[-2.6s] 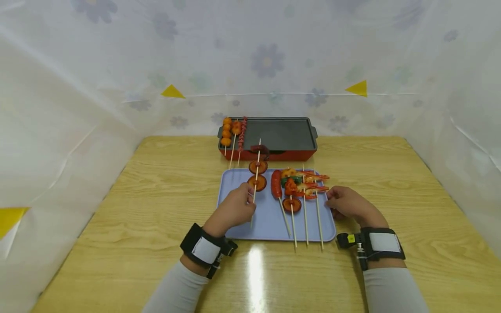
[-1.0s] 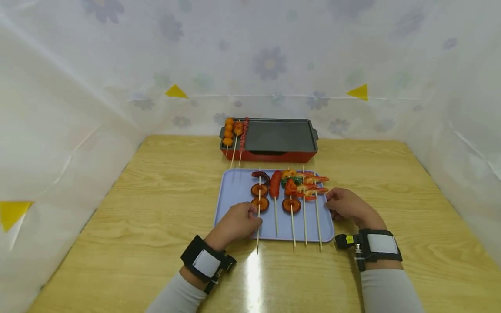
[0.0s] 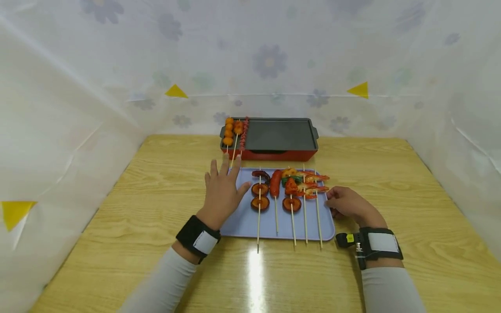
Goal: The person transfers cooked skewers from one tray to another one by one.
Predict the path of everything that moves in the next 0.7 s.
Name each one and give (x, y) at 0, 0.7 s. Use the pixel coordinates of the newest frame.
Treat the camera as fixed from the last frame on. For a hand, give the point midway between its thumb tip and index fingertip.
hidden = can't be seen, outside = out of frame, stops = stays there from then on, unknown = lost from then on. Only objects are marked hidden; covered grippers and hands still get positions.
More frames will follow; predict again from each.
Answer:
left hand: (248, 170) (238, 157)

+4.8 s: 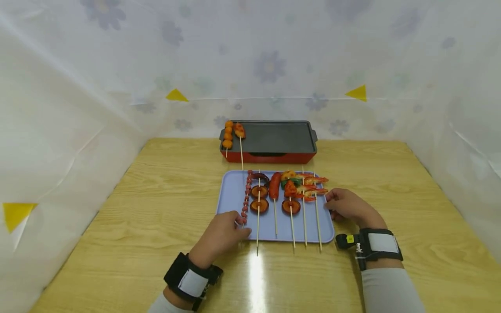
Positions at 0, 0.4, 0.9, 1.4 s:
left hand: (248, 231) (243, 194) (247, 171) (242, 149)

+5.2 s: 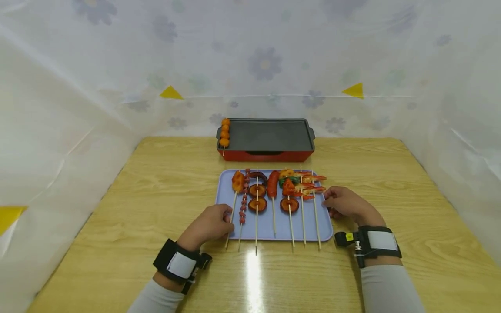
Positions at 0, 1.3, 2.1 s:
left hand: (233, 225) (224, 148) (222, 150)

